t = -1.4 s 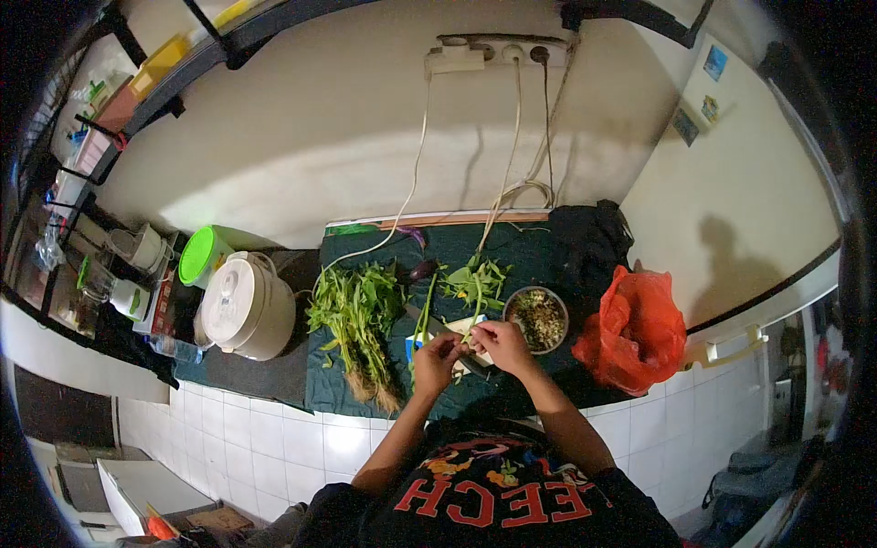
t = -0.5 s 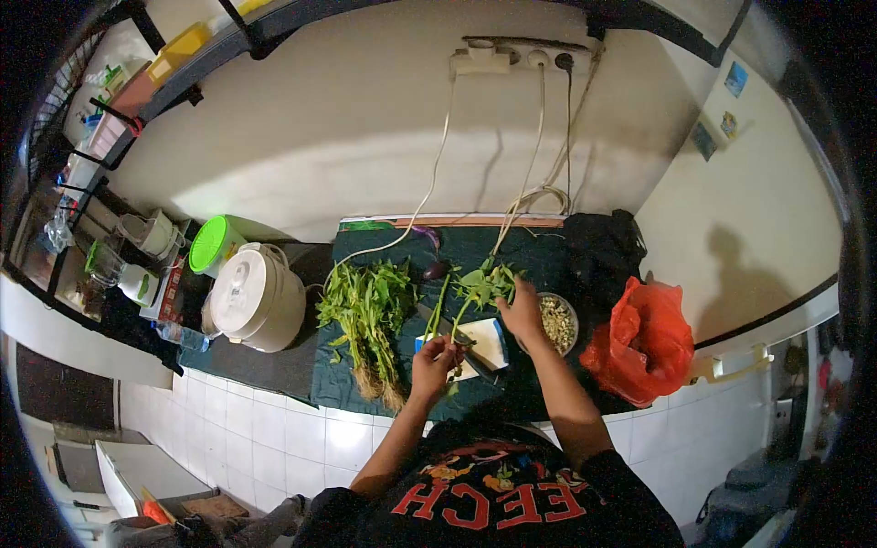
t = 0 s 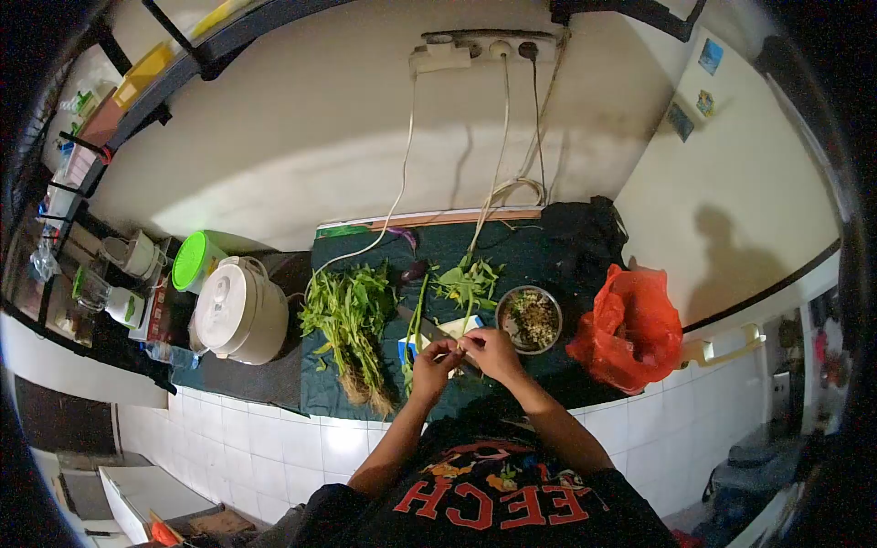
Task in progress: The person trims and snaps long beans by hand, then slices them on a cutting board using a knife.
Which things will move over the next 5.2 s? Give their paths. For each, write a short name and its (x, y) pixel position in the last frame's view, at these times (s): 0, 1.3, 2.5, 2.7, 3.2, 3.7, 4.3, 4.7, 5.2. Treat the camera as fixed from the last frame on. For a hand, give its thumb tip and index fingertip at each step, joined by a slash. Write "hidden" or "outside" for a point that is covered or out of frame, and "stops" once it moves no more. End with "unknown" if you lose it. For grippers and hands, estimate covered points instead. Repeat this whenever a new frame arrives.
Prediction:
short leafy green stalk: (456, 349) (460, 367) (451, 342) (444, 339) (444, 343) (430, 344) (445, 345) (447, 344) (430, 341)
left hand: (459, 350)/(457, 347) (463, 363)/(458, 352) (449, 343)/(446, 340) (446, 343)/(442, 344) (439, 344)/(438, 344) (429, 346)/(432, 337) (444, 346)/(441, 333) (446, 349)/(442, 336) (438, 348)/(436, 339)
right hand: (463, 342)/(467, 338) (485, 322)/(480, 316) (458, 345)/(458, 341) (452, 346)/(450, 341) (453, 347)/(455, 345) (470, 279)/(466, 269) (456, 356)/(458, 355) (459, 357)/(459, 358) (453, 283)/(454, 265)

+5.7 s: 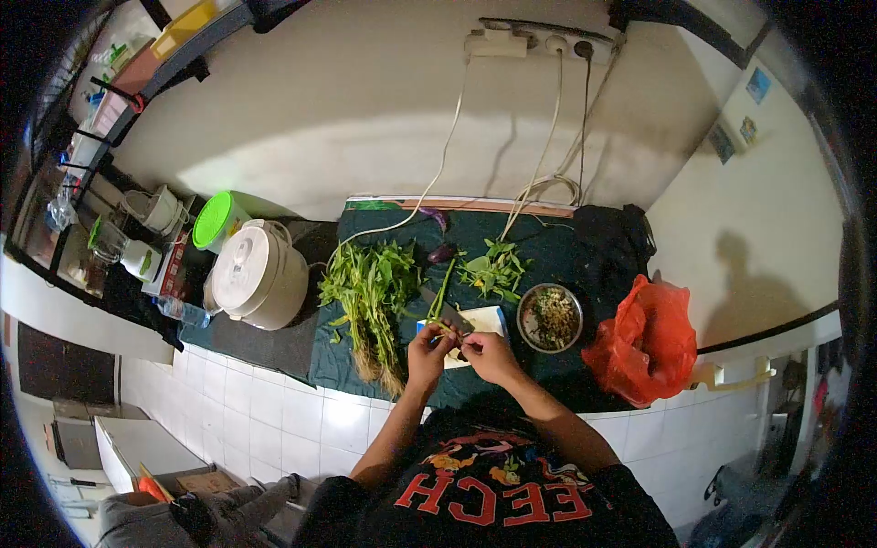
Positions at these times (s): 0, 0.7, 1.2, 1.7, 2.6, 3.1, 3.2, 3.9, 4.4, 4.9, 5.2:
long green vegetable stalk: (432, 308) (434, 318) (416, 327) (436, 336) (454, 341) (458, 337) (460, 334) (475, 339) (468, 337) (457, 339) (452, 335)
left hand: (452, 334)/(452, 327) (437, 321)/(433, 312) (411, 342)/(409, 333) (431, 345)/(430, 342) (457, 351)/(453, 347) (459, 348)/(459, 343) (464, 349)/(463, 344) (471, 348)/(473, 344) (467, 350)/(469, 344) (457, 343)/(457, 343) (451, 336)/(453, 337)
right hand: (462, 346)/(465, 346) (501, 276)/(502, 253) (504, 383)/(507, 364) (457, 333)/(460, 324) (513, 275)/(512, 279) (466, 335)/(465, 326) (463, 342)/(464, 334) (481, 337)/(479, 337) (481, 333)/(484, 329) (466, 344)/(467, 341) (464, 344)/(465, 341)

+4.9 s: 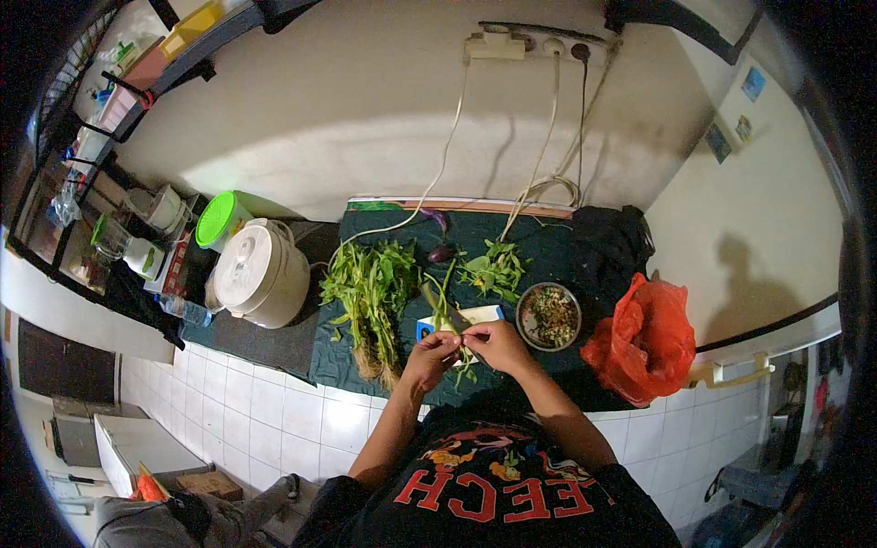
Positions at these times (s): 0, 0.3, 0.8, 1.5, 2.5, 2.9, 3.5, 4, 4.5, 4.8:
long green vegetable stalk: (456, 334) (451, 330) (450, 325) (435, 320) (456, 330) (436, 323) (435, 330) (449, 334) (435, 348) (439, 374)
left hand: (456, 338)/(456, 339) (450, 332)/(452, 333) (450, 331)/(454, 331) (435, 325)/(441, 323) (462, 336)/(457, 325) (445, 332)/(440, 323) (443, 336)/(437, 326) (455, 342)/(450, 332) (434, 365)/(430, 359) (441, 394)/(437, 389)
right hand: (465, 340)/(466, 337) (463, 339)/(464, 337) (458, 336)/(462, 332) (497, 264)/(497, 255) (476, 350)/(476, 348) (493, 315)/(494, 313) (467, 345)/(468, 342) (475, 358)/(474, 360) (507, 261)/(510, 253) (477, 296)/(479, 281)

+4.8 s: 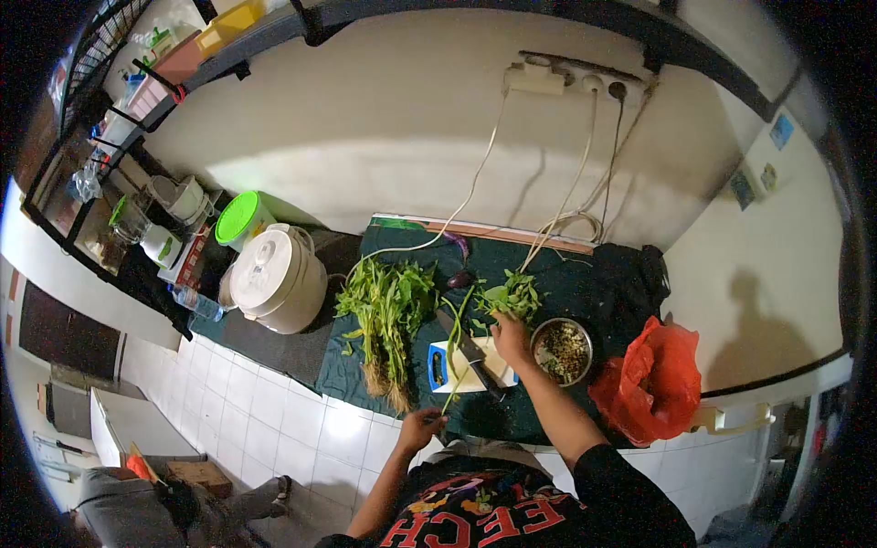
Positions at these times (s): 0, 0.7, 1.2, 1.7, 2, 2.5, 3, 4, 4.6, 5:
kitchen knife with black handle: (471, 353) (471, 353) (471, 353) (471, 353) (471, 353) (471, 353) (460, 348) (472, 388) (461, 388) (450, 388)
long green vegetable stalk: (447, 400) (454, 376) (471, 367) (482, 358) (467, 353) (453, 346) (454, 337) (462, 349) (471, 365) (465, 362)
left hand: (447, 420)/(443, 414) (447, 394)/(442, 390) (467, 384)/(461, 378) (472, 388)/(465, 377) (454, 377)/(453, 362) (439, 361)/(436, 349) (440, 353)/(451, 340) (446, 363)/(447, 359) (454, 377)/(462, 369) (444, 372)/(444, 364)
right hand: (493, 326)/(496, 312) (482, 318)/(487, 311) (481, 360)/(483, 358) (579, 360)/(579, 355) (630, 381)/(632, 376) (630, 387)/(648, 375) (480, 386)/(485, 364) (501, 439)/(512, 433) (490, 427)/(503, 418) (480, 426)/(492, 415)

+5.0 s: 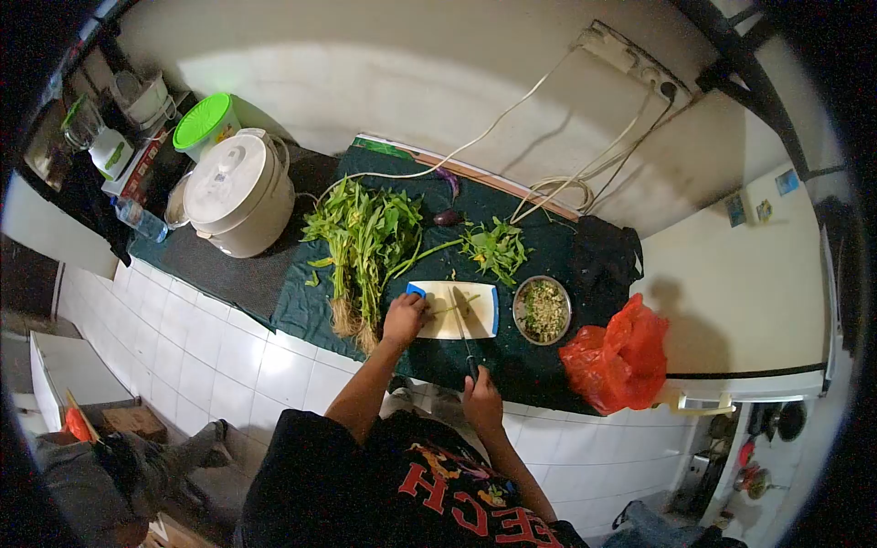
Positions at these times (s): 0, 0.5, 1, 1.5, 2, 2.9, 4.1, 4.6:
kitchen knife with black handle: (465, 334) (469, 332) (469, 330) (469, 323) (472, 329) (496, 325) (549, 342) (536, 336)
long green vegetable stalk: (451, 307) (450, 307) (456, 307) (457, 313) (459, 317) (459, 316) (464, 279) (443, 262)
left hand: (427, 315)/(428, 306) (418, 321)/(419, 311) (430, 315)/(436, 311) (428, 324)/(437, 317) (446, 322)/(448, 304) (448, 324)/(449, 318) (469, 299)/(472, 290) (436, 253)/(438, 246)
right hand: (469, 378)/(482, 367) (473, 377)/(486, 365) (476, 374)/(489, 362) (469, 370)/(480, 364) (476, 371)/(488, 365) (488, 371)/(499, 367) (534, 388)/(542, 384) (524, 390)/(535, 382)

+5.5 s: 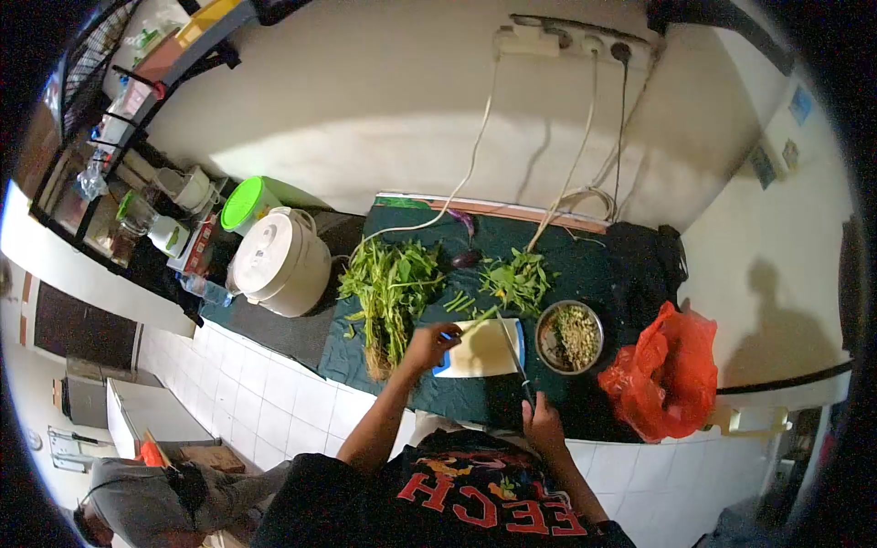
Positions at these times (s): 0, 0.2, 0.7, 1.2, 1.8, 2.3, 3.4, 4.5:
kitchen knife with black handle: (515, 358) (527, 365) (500, 371) (493, 368) (487, 350) (526, 373) (487, 376) (498, 363)
thick bare green stalk: (462, 330) (473, 347) (468, 362) (466, 359) (461, 371) (490, 351) (479, 352) (485, 357)
left hand: (457, 342)/(456, 331) (473, 354)/(472, 346) (468, 364)/(474, 356) (460, 365)/(473, 355) (447, 381)/(462, 370) (490, 358)/(500, 350) (458, 363)/(467, 354) (474, 379)/(476, 370)
right hand: (525, 404)/(537, 395) (534, 406)/(546, 398) (514, 413)/(526, 404) (498, 414)/(512, 408) (494, 387)/(506, 383) (528, 419)/(540, 419) (492, 419)/(505, 418) (503, 407)/(517, 405)

